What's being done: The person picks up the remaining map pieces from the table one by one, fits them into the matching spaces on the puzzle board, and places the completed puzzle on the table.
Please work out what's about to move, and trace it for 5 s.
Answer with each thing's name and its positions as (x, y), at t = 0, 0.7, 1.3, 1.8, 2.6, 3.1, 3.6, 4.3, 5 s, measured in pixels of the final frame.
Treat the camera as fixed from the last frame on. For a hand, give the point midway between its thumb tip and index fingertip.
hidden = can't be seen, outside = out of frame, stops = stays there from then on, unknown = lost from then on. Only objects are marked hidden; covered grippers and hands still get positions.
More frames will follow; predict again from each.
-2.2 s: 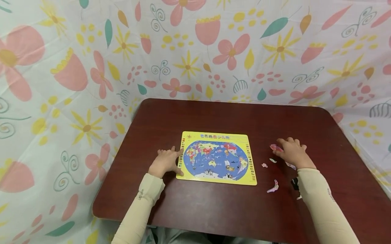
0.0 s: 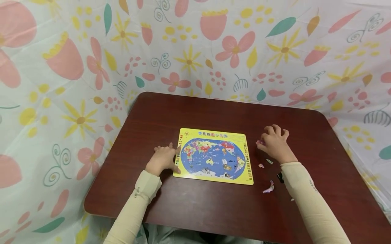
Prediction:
red-pink map puzzle piece: (260, 143) (239, 139) (225, 144) (225, 144) (228, 148) stops
right hand: (266, 144) (244, 140) (232, 145) (230, 144) (241, 138) (257, 143) (272, 153) (277, 162) (275, 163)

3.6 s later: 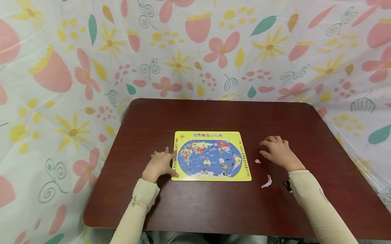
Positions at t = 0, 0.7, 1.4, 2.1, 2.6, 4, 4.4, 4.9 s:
small pale green map puzzle piece: hidden (265, 156) (264, 156) (264, 157) (265, 157) (244, 146) (234, 146) (226, 149)
right hand: (266, 148) (273, 156) (270, 158) (271, 159) (271, 161) (254, 148) (242, 147) (235, 151)

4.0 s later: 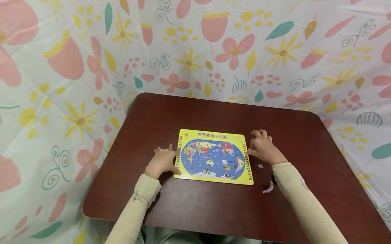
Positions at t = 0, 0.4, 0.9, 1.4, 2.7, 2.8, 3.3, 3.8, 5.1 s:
small pale green map puzzle piece: (249, 150) (239, 149) (230, 151) (229, 151) (232, 152) (232, 153) hidden hidden hidden
right hand: (258, 152) (246, 151) (238, 154) (239, 154) (239, 155) (240, 155) (255, 154) (281, 163) (291, 169)

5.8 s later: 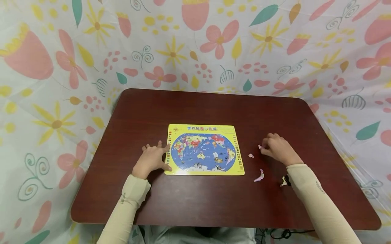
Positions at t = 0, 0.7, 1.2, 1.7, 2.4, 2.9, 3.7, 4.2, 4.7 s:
pink and white map puzzle piece: (260, 147) (238, 139) (225, 139) (218, 139) (218, 139) (222, 138) hidden hidden hidden
right hand: (269, 148) (246, 140) (231, 141) (226, 143) (225, 142) (228, 141) (251, 151) (257, 157) (257, 157)

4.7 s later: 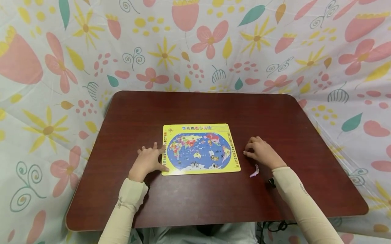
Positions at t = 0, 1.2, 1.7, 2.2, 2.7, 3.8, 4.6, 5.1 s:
tiny pink map puzzle piece: (246, 151) (230, 145) (225, 146) (225, 146) (224, 145) hidden hidden hidden
right hand: (251, 153) (235, 148) (230, 149) (229, 148) (229, 148) (250, 155) (258, 172) (259, 172)

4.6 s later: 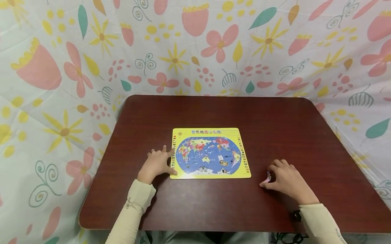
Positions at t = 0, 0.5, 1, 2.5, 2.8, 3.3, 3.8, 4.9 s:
long curved lilac map puzzle piece: (268, 179) (268, 178) (259, 167) (237, 160) stops
right hand: (270, 180) (271, 180) (263, 167) (237, 161) (238, 161) (240, 161) (260, 161) (297, 184)

